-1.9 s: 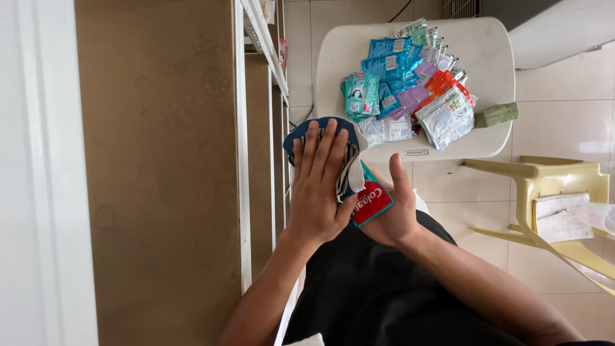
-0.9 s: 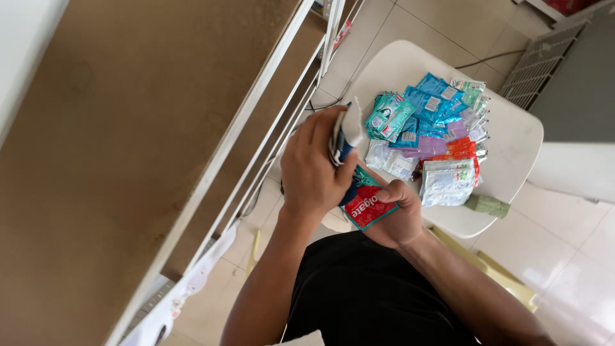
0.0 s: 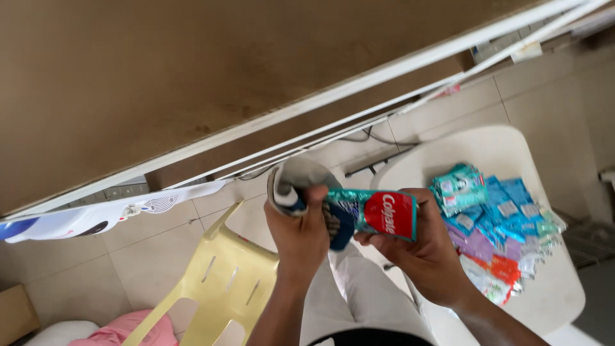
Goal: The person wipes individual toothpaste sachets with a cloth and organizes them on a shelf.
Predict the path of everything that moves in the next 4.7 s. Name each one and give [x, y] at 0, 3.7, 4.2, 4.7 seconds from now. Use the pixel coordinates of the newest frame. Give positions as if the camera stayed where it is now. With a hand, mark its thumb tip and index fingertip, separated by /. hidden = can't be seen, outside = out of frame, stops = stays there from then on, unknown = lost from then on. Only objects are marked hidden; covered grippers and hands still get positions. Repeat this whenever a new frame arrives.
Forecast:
blue and white striped cloth: [309, 197] hidden [257, 218] [356, 167]
teal and red Colgate sachet: [459, 188] [459, 188] [476, 153] [432, 192]
right hand: [379, 241]/[393, 201] [452, 167]/[471, 158] [467, 162]/[497, 155] [443, 189]/[436, 176]

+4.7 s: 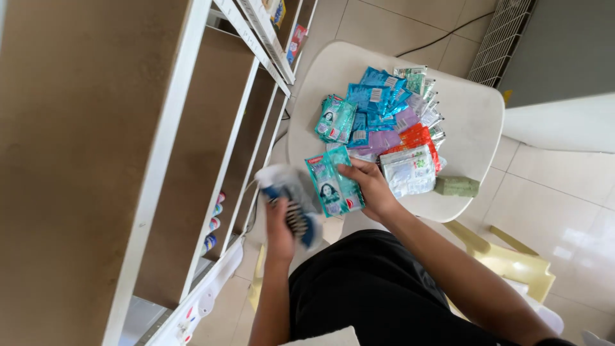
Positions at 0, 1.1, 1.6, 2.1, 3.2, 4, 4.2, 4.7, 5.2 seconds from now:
blue and white striped cloth: [290, 204] [255, 234] [262, 235] [262, 245] [265, 248] [269, 254] [267, 252] [266, 265] [263, 236]
teal and red Colgate sachet: [334, 182] [307, 216] [305, 217] [310, 222] [293, 194] [290, 206] [290, 213] [291, 233] [286, 232]
left hand: [284, 202]/[284, 191] [259, 244]/[250, 197] [269, 277]/[277, 210] [265, 278]/[274, 212] [267, 292]/[288, 224] [266, 297]/[294, 230] [265, 296]/[287, 224] [264, 298]/[294, 244] [274, 282]/[283, 218]
right hand: [343, 168]/[333, 163] [318, 249]/[306, 208] [316, 259]/[300, 213] [322, 263]/[303, 220] [316, 255]/[302, 206] [327, 263]/[301, 206] [328, 257]/[300, 210] [340, 262]/[296, 205] [293, 265]/[302, 203]

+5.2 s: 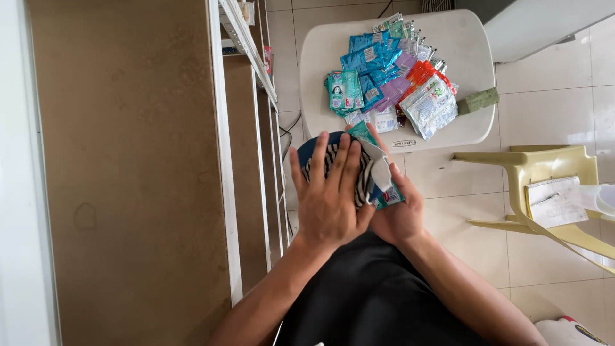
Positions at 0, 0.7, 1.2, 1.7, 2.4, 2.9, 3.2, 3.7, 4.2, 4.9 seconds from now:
blue and white striped cloth: [348, 168] [363, 190] [370, 191] [364, 190] [354, 181] [350, 189] [359, 188] [336, 179] [341, 185] [346, 185]
teal and red Colgate sachet: [370, 149] [369, 153] [343, 144] [358, 143] [346, 135] [352, 144] [347, 138] [366, 153] [368, 145] [365, 143]
left hand: [380, 199]/[356, 147] [382, 230]/[382, 177] [383, 230]/[389, 172] [378, 238]/[395, 181] [372, 223]/[389, 177] [365, 232]/[385, 186] [372, 227]/[388, 179] [357, 221]/[369, 179] [371, 234]/[375, 186] [375, 219]/[371, 165]
right hand: [396, 164]/[368, 124] [425, 150]/[361, 147] [414, 148]/[352, 140] [433, 141]/[353, 127] [431, 142]/[348, 125] [432, 142]/[349, 124] [429, 141]/[347, 134] [441, 139]/[357, 112] [447, 135]/[369, 105] [441, 151]/[368, 135]

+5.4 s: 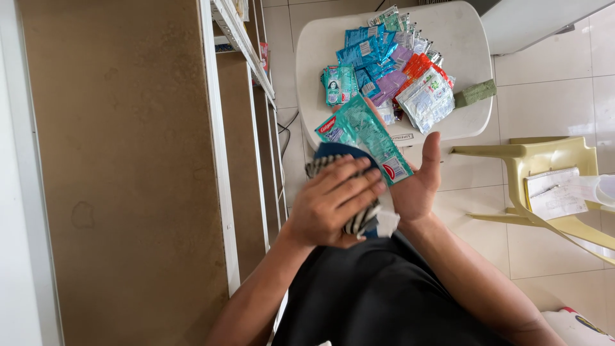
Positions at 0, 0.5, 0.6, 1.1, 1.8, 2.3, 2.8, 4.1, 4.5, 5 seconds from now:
blue and white striped cloth: [351, 187] [325, 164] [329, 168] [358, 185] [345, 168] [350, 174] [345, 165] [338, 159] [350, 160] [340, 156]
teal and red Colgate sachet: [363, 140] [370, 157] [371, 159] [370, 141] [376, 155] [380, 148] [380, 153] [373, 195] [376, 160] [375, 194]
left hand: [376, 234]/[382, 180] [364, 206]/[363, 154] [366, 204]/[360, 153] [376, 218]/[375, 159] [370, 207]/[367, 149] [372, 211]/[363, 147] [374, 207]/[365, 143] [375, 178]/[348, 120] [382, 190]/[379, 138] [382, 165]/[378, 115]
right hand: [441, 135]/[358, 135] [435, 145]/[355, 138] [432, 148]/[353, 137] [414, 160]/[375, 145] [407, 167]/[364, 136] [413, 165]/[376, 118] [413, 167]/[376, 119] [405, 164]/[337, 155] [434, 142]/[361, 132] [417, 162]/[345, 154]

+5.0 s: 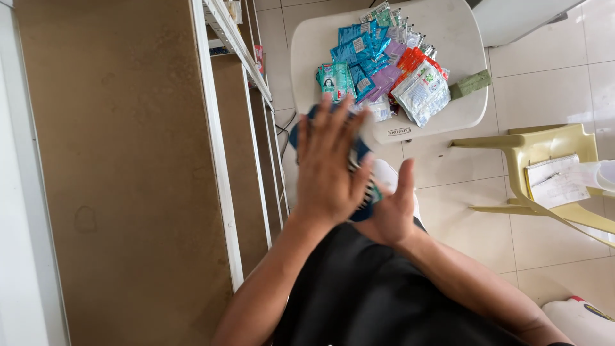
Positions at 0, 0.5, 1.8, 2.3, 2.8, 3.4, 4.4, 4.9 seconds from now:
blue and white striped cloth: [338, 156] [339, 151] [319, 157] [328, 150] [378, 176] [358, 170] [346, 158] [355, 165]
teal and red Colgate sachet: [375, 192] hidden [356, 162] [353, 157] [384, 132] [358, 129] [386, 190] [362, 124]
left hand: [381, 163]/[375, 114] [373, 146]/[359, 105] [325, 136]/[323, 137] [321, 149]/[316, 143] [399, 205]/[396, 158] [392, 186]/[369, 135] [388, 186]/[368, 127] [388, 187]/[370, 130]
right hand: [416, 159]/[344, 153] [405, 152]/[335, 148] [381, 176]/[351, 146] [374, 155]/[373, 158] [418, 127]/[369, 115] [408, 140]/[354, 124] [410, 146]/[356, 125] [407, 151]/[362, 125]

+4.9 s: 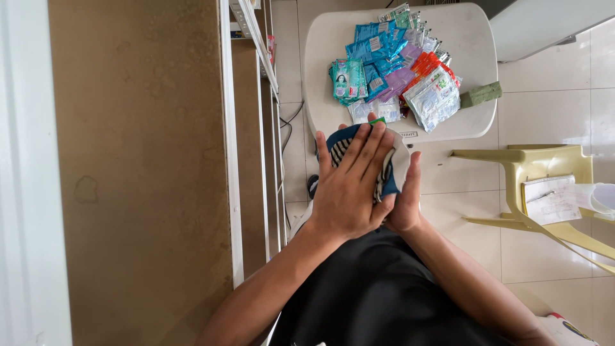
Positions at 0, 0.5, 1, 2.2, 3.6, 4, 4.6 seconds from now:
blue and white striped cloth: [367, 163] [370, 161] [384, 178] [383, 176] [379, 165] [382, 170] [361, 152]
teal and red Colgate sachet: [377, 123] [366, 121] [380, 129] [393, 132] [405, 132] [401, 125] [393, 143]
left hand: [399, 189]/[386, 129] [402, 194]/[389, 132] [406, 203]/[403, 148] [400, 210]/[413, 163] [415, 208]/[405, 151] [416, 206]/[395, 143] [401, 170]/[363, 112]
right hand: [421, 154]/[376, 124] [426, 147]/[379, 114] [446, 135]/[376, 115] [465, 126]/[383, 104] [469, 129]/[398, 96] [462, 130]/[400, 90] [427, 141]/[372, 115]

